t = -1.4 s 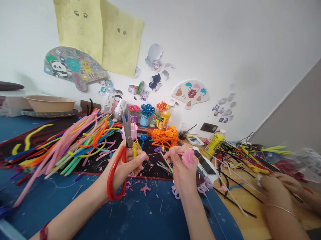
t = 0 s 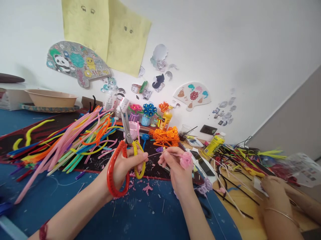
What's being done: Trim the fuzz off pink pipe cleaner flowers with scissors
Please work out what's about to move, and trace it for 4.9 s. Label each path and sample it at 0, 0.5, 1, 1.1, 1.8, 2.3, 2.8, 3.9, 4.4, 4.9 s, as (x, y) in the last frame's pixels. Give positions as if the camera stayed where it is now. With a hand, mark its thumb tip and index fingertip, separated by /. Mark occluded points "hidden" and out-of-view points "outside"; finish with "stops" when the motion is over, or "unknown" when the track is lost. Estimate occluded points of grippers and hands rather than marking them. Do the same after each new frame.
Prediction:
red and yellow handled scissors: (127, 145) (139, 150) (146, 161) (146, 161) (147, 161) (146, 161) (147, 161) (145, 159) (140, 150) (141, 151)
pink pipe cleaner flower: (186, 161) (188, 148) (197, 147) (199, 147) (199, 145) (196, 145) stops
left hand: (151, 154)/(143, 163) (149, 155)/(138, 148) (150, 166)/(141, 161) (150, 166)/(141, 162) (151, 167)/(141, 163) (149, 166)/(143, 161) (149, 167)/(143, 161) (148, 164)/(141, 156) (148, 153)/(136, 151) (149, 154)/(137, 152)
right hand: (165, 153)/(166, 153) (178, 146)/(178, 148) (188, 144)/(189, 146) (189, 144)/(190, 146) (193, 143)/(190, 147) (190, 143)/(187, 145) (190, 144)/(187, 145) (189, 143)/(188, 145) (186, 145)/(186, 148) (189, 143)/(187, 144)

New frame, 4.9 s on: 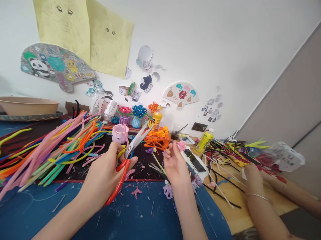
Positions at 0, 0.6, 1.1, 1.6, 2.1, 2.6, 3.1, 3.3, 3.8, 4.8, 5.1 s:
red and yellow handled scissors: (126, 155) (135, 162) (133, 162) (133, 161) (134, 165) (130, 160) (135, 166) (136, 168) (137, 171) stops
pink pipe cleaner flower: (181, 146) (181, 143) (182, 144) (182, 144) (184, 144) (183, 140) stops
left hand: (134, 157)/(122, 157) (136, 166)/(126, 162) (132, 167)/(128, 158) (125, 165)/(129, 155) (137, 171)/(129, 169) (135, 167)/(130, 161) (137, 173)/(133, 167) (136, 175)/(133, 170) (138, 178)/(131, 175) (140, 181)/(130, 175) (140, 181)/(131, 175)

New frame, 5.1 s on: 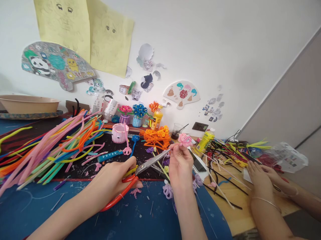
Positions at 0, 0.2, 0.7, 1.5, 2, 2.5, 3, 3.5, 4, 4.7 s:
red and yellow handled scissors: (136, 171) (136, 172) (124, 157) (115, 151) (128, 159) stops
pink pipe cleaner flower: (185, 140) (185, 140) (177, 139) (163, 143) (177, 147) (180, 142) (178, 142) (177, 143) (180, 142) (182, 143)
left hand: (139, 180)/(130, 175) (140, 181)/(129, 176) (136, 160)/(125, 161) (129, 152)/(124, 163) (133, 164)/(123, 159) stops
right hand: (175, 146)/(178, 147) (175, 146)/(178, 147) (170, 144)/(171, 145) (142, 153)/(143, 155) (160, 144)/(160, 147) (164, 144)/(164, 145) (165, 143)/(167, 146) stops

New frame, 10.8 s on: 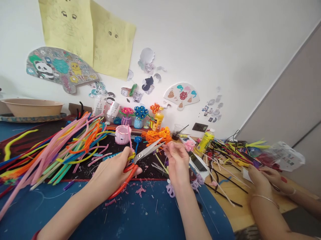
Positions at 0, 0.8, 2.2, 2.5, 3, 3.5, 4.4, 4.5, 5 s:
red and yellow handled scissors: (134, 160) (137, 166) (136, 160) (135, 160) (135, 160) (136, 162) stops
pink pipe cleaner flower: (189, 145) (189, 141) (197, 155) (196, 143) (195, 144) (194, 146) stops

